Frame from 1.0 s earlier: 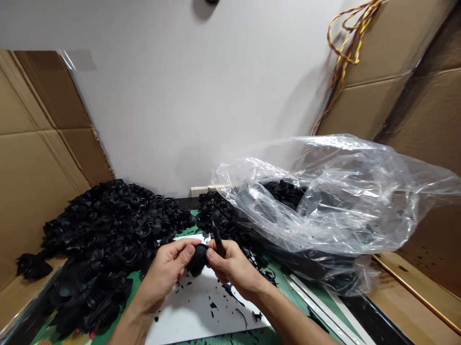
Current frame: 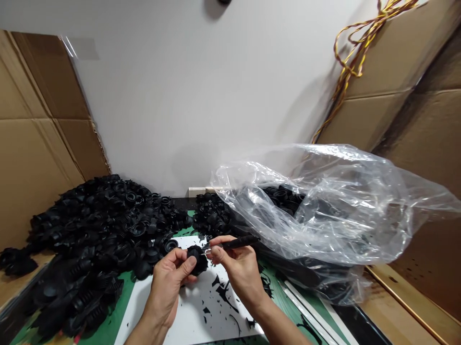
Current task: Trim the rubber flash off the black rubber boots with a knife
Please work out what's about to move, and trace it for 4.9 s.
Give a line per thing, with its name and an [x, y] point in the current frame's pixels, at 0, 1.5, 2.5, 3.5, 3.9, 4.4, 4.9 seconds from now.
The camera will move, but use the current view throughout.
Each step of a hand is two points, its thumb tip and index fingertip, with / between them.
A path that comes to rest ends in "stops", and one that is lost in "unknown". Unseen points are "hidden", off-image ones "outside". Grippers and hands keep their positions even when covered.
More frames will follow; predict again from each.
black ribbed rubber boot: [197, 260] [191, 258] [200, 269] [191, 254] [195, 259] [202, 271] [196, 256]
black-handled trimming knife: [232, 244] [220, 251] [210, 247] [215, 249] [213, 250] [215, 251] [219, 244]
torn piece of black rubber flash: hidden hidden hidden [205, 258] [204, 268] [205, 263] [205, 259]
left hand: [197, 256]/[190, 263] [192, 255]/[185, 240] [202, 270]/[201, 251] [195, 251]/[190, 244] [197, 253]/[194, 252] [209, 274]/[203, 273] [193, 256]/[191, 252]
right hand: [212, 245]/[212, 244] [206, 254]/[205, 254] [208, 258]/[210, 264] [202, 259]/[200, 250] [204, 253]/[202, 257] [212, 245]/[216, 256] [210, 242]/[206, 246]

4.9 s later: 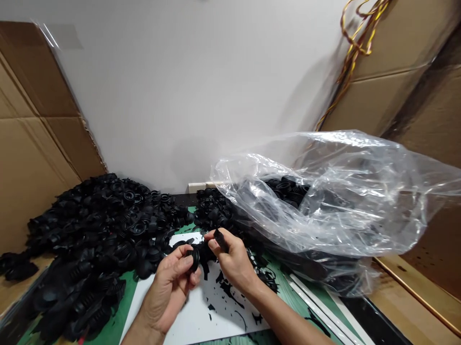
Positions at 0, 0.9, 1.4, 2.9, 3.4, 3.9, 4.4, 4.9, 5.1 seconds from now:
black-handled trimming knife: [220, 241] [227, 237] [231, 242] [237, 239] [230, 241] [232, 240] [237, 256] [243, 232] [237, 239]
torn piece of black rubber flash: [207, 257] [208, 260] [220, 282] stops
left hand: [194, 256]/[192, 251] [191, 249]/[187, 244] [199, 257]/[190, 245] [198, 256]/[197, 247] [200, 259]/[198, 248] [200, 260]/[199, 249] [206, 260]/[203, 250] [198, 252]/[197, 244] [199, 254]/[197, 243]
right hand: [211, 240]/[207, 243] [216, 241]/[209, 243] [218, 244]/[214, 244] [226, 239]/[220, 244] [224, 240]/[215, 247] [224, 238]/[214, 246] [224, 252]/[215, 261] [228, 235]/[227, 244] [227, 236]/[222, 249]

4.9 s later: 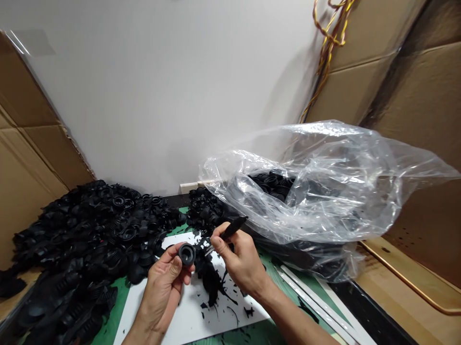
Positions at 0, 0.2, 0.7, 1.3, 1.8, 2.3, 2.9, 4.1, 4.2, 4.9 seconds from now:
black ribbed rubber boot: [187, 255] [189, 255] [191, 257] [193, 261] [190, 259] [195, 261] [188, 258] stops
black-handled trimming knife: [229, 231] [222, 238] [217, 242] [226, 243] [234, 235] [226, 246] [230, 230] [229, 236] [228, 238] [234, 228]
left hand: [185, 255]/[186, 246] [186, 256]/[186, 246] [186, 258]/[187, 247] [190, 263]/[191, 250] [188, 259]/[188, 250] [194, 265]/[191, 253] [188, 260]/[185, 251] [192, 262]/[189, 253] stops
right hand: [213, 235]/[214, 244] [211, 237]/[209, 250] [205, 242]/[200, 247] [208, 245]/[205, 252] [216, 237]/[213, 241] [207, 246]/[204, 251] [213, 234]/[212, 243] [209, 241]/[207, 243] [209, 242]/[207, 244] [217, 234]/[215, 241]

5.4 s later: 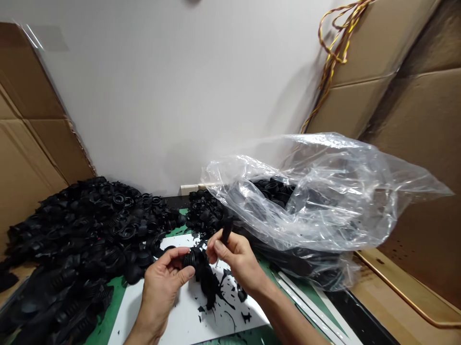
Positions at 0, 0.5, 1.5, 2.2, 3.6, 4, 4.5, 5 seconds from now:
black ribbed rubber boot: [190, 260] [187, 270] [189, 265] [188, 267] [190, 263] [191, 263] [192, 261] [187, 261]
black-handled trimming knife: [225, 235] [198, 271] [235, 236] [221, 251] [209, 251] stops
left hand: [195, 266]/[187, 250] [195, 272]/[191, 263] [195, 267]/[188, 261] [196, 270]/[189, 265] [197, 268]/[188, 258] [191, 264]/[185, 256] [192, 264]/[188, 252] [188, 260]/[181, 254]
right hand: [211, 241]/[210, 250] [207, 273]/[192, 270] [219, 237]/[216, 244] [202, 257]/[200, 255] [196, 260]/[200, 270] [196, 259]/[204, 268] [195, 259]/[203, 266] [190, 270]/[196, 267]

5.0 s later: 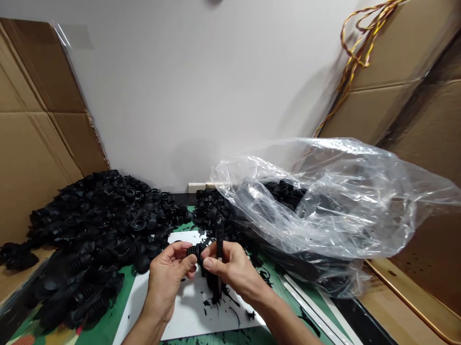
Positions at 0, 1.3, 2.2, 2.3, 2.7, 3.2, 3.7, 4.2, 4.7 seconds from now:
black ribbed rubber boot: [196, 253] [197, 254] [192, 250] [194, 250] [202, 253] [200, 257] [199, 263] [200, 268] [203, 263]
black-handled trimming knife: [220, 245] [224, 248] [235, 233] [227, 239] [223, 240] [221, 246] [211, 251] [210, 252] [216, 246]
left hand: [198, 252]/[190, 246] [198, 258]/[193, 246] [194, 248]/[199, 244] [196, 250]/[200, 244] [201, 252]/[200, 242] [199, 255]/[193, 248] [199, 257]/[200, 258] [195, 267]/[202, 265] [198, 261]/[200, 262]
right hand: [200, 261]/[204, 260] [205, 255]/[211, 263] [220, 234]/[217, 243] [211, 243]/[208, 246] [207, 243]/[205, 247] [205, 252]/[203, 252] [204, 261]/[199, 265] [208, 261]/[203, 271] [207, 257]/[200, 262]

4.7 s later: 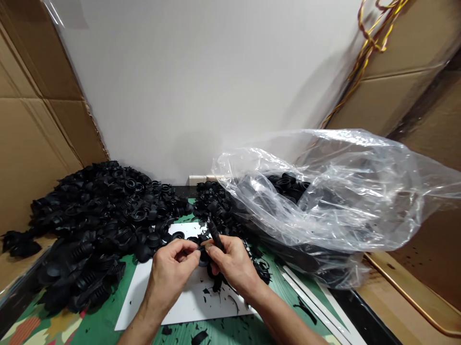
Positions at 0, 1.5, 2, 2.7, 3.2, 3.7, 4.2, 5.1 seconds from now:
black-handled trimming knife: [215, 237] hidden hidden [226, 241] [227, 238] [220, 243] [232, 231] [232, 231]
left hand: [198, 251]/[199, 252] [198, 244]/[190, 247] [196, 240]/[192, 246] [198, 242]/[193, 242] [200, 241]/[198, 241] [199, 249]/[199, 256] [202, 243]/[200, 246] [201, 242]/[198, 248]
right hand: [207, 247]/[199, 252] [191, 328]/[178, 317] unknown

